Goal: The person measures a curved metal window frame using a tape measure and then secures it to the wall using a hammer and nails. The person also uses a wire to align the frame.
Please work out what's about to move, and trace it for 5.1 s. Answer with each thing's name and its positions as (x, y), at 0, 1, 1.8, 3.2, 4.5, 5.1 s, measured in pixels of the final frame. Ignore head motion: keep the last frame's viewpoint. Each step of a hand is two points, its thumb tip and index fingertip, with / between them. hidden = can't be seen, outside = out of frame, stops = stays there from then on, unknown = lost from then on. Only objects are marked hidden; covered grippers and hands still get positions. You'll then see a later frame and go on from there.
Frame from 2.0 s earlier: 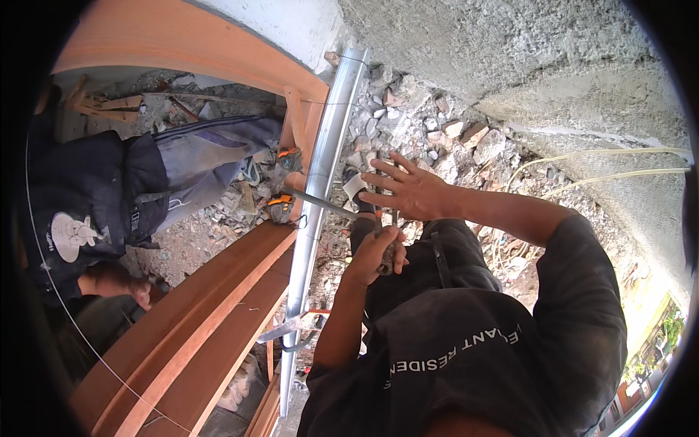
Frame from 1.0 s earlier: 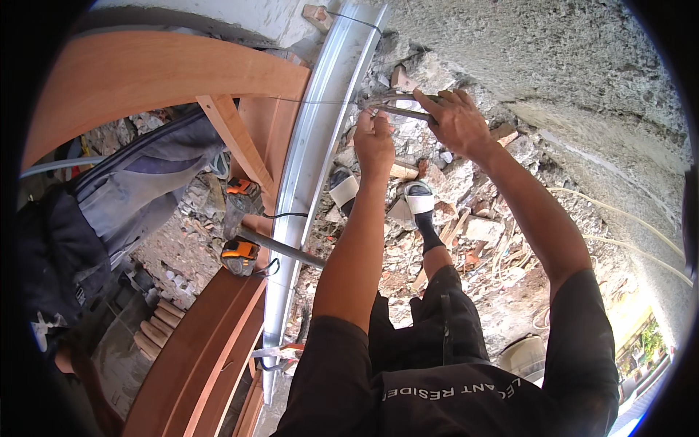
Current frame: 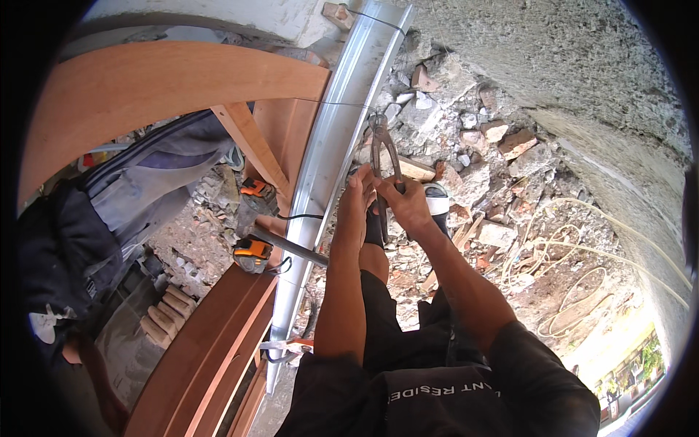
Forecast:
long steel pincers: (386, 162) (426, 148) (431, 149) (426, 79) (438, 122) (432, 76)
left hand: (349, 174)/(368, 166) (411, 115)/(418, 137) (405, 120)/(410, 128) (405, 135)/(396, 127) (445, 126)/(451, 113) (460, 113)/(452, 70)
right hand: (378, 182)/(381, 193) (440, 175)/(447, 149) (451, 173)/(454, 184) (469, 54)/(455, 40) (474, 155)/(475, 129) (463, 57)/(463, 51)

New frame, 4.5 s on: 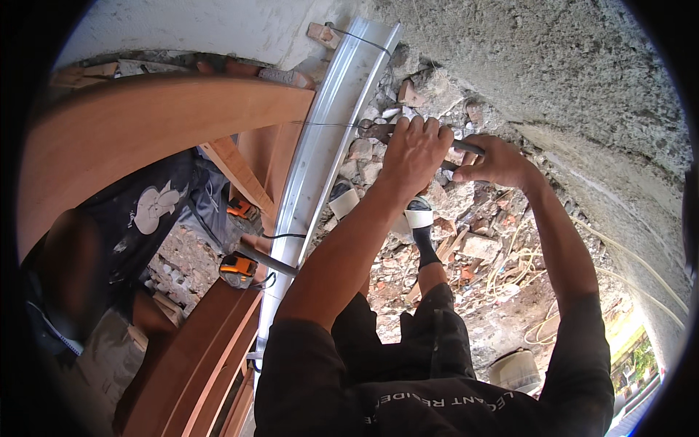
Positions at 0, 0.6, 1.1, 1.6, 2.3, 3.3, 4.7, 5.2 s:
long steel pincers: (424, 143) (420, 95) (419, 140) (417, 131) (415, 160) (427, 140) (415, 142) (393, 167)
left hand: (431, 148)/(438, 134) (446, 134)/(441, 92) (431, 155)/(432, 141) (426, 130)/(429, 120) (423, 171)/(440, 143) (425, 136)/(430, 118) (417, 182)/(396, 163) (403, 173)/(394, 174)
right hand: (459, 177)/(461, 150) (453, 76)/(453, 71) (458, 157)/(461, 147) (457, 144)/(463, 118) (434, 199)/(439, 202) (457, 148)/(452, 120) (439, 167)/(441, 173) (400, 218)/(406, 208)

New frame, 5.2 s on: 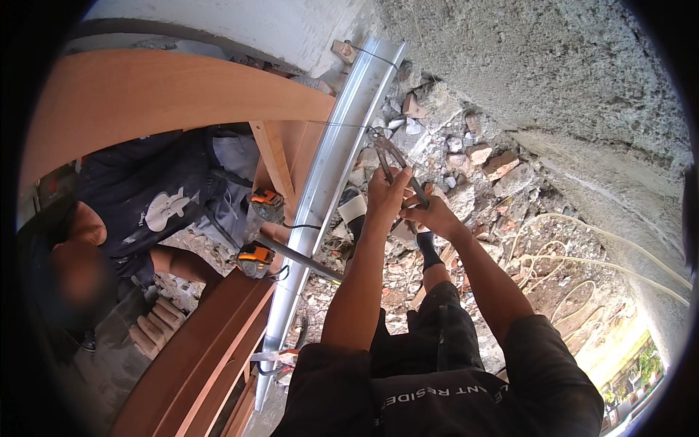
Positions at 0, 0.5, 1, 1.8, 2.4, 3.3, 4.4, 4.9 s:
long steel pincers: (398, 167) (406, 166) (413, 149) (477, 280) (378, 436) (269, 227) (282, 241) (282, 241)
left hand: (407, 171)/(399, 173) (409, 230)/(380, 211) (241, 394)/(214, 386) (151, 389)/(135, 395) (174, 409)/(153, 404) (390, 382)/(391, 379) (388, 380)/(392, 373) (479, 369)/(490, 364)
right hand: (405, 213)/(410, 205) (419, 215)/(418, 192) (413, 167)/(428, 159) (467, 274)/(461, 261) (399, 393)/(408, 375) (292, 231)/(308, 213) (281, 358)/(281, 350) (256, 374)/(257, 368)

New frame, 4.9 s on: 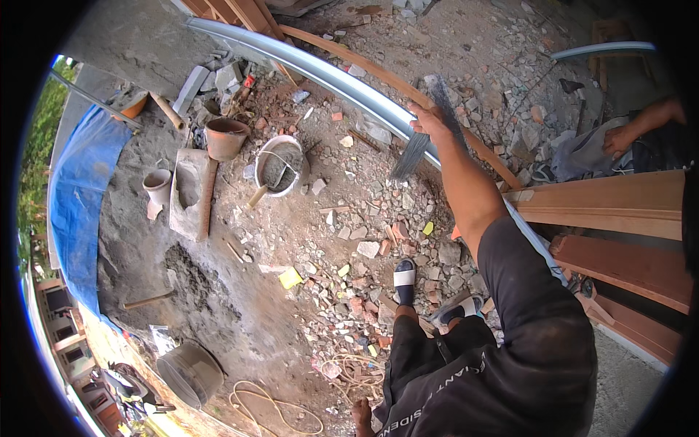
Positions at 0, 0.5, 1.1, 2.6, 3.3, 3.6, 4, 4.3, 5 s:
left hand: (365, 396)/(368, 403) (413, 266)/(359, 237) (587, 330)/(583, 315) (635, 350)/(633, 344) (618, 346)/(608, 339) (617, 354)/(604, 347) (628, 368)/(619, 358) (630, 354)/(628, 340) (637, 224)/(618, 185)
right hand: (411, 101)/(413, 106) (558, 210)/(543, 197) unknown

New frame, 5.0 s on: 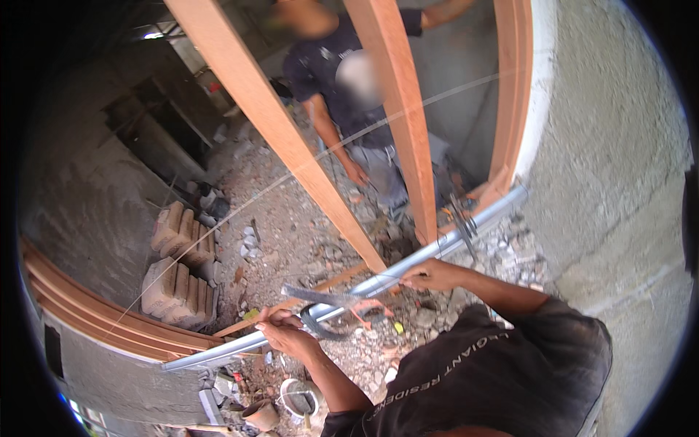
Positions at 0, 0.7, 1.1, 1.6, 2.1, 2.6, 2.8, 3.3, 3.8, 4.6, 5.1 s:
long steel pincers: (463, 219) (463, 219) (463, 219) (459, 212) (458, 212) (463, 194) (457, 213) (459, 230) (486, 198) (402, 319) (308, 391)
metal-handled hatchet hammer: (463, 233) (463, 233) (463, 233) (463, 233) (463, 233) (463, 233) (463, 233) (463, 240) (483, 197) (398, 322) (305, 393)
orange and black tape measure: (467, 202) (467, 202) (467, 202) (467, 202) (467, 202) (473, 205) (468, 221) (469, 232) hidden hidden hidden
left hand: (256, 327)/(267, 309) (283, 370)/(282, 361) (336, 385)/(324, 385) outside outside (432, 417)/(436, 420) (434, 418)/(438, 419) outside (441, 411)/(448, 414) outside outside
right hand: (407, 286)/(401, 285) (462, 255)/(468, 253) (463, 255)/(470, 251) (456, 238)/(466, 227) (455, 231)/(466, 227) (459, 215)/(470, 212) (454, 236)/(465, 232) (459, 248)/(469, 241) (490, 221)/(496, 217) (438, 312)/(439, 303) (340, 375)/(336, 362)

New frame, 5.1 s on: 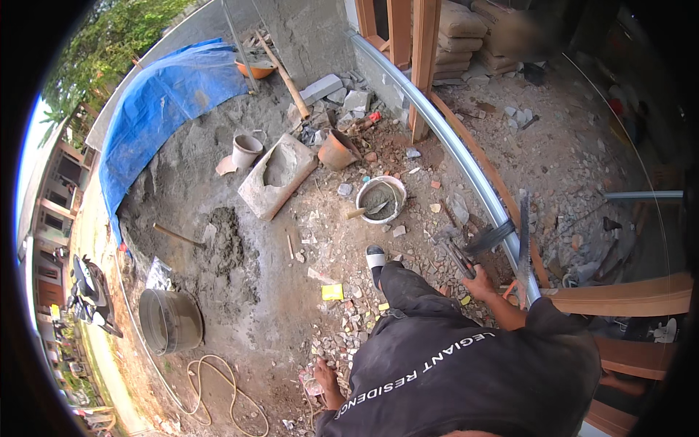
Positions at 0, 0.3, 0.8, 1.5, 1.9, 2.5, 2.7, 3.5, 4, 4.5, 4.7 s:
long steel pincers: (459, 259) (423, 227) (389, 174) (361, 181) (359, 169) (359, 134) (335, 112) (295, 100) (294, 102) (268, 127) (259, 139)
metal-handled hatchet hammer: (454, 255) (415, 215) (375, 157) (343, 163) (342, 150) (346, 113) (327, 91) (292, 82) (291, 83) (271, 113) (261, 134)
orange and black tape measure: hidden hidden hidden hidden hidden hidden hidden (307, 106) (303, 103) (278, 122) (266, 138)
left hand: (317, 358)/(326, 360) (287, 312)/(296, 317) (276, 299)/(282, 310) (222, 233)/(230, 244) (236, 204)/(240, 217) (251, 139)/(253, 140) (283, 116)/(288, 122) (303, 98)/(312, 103) (290, 89)/(307, 102) (275, 115)/(280, 121) (263, 131)/(266, 137)
right hand: (464, 280)/(473, 272) (429, 242)/(441, 235) (390, 191)/(402, 189) (358, 197)/(372, 197) (355, 184)/(370, 184) (354, 146)/(368, 146) (332, 124)/(344, 124) (285, 113)/(302, 112) (282, 116)/(301, 115) (298, 128)/(302, 137) (340, 151)/(338, 163)

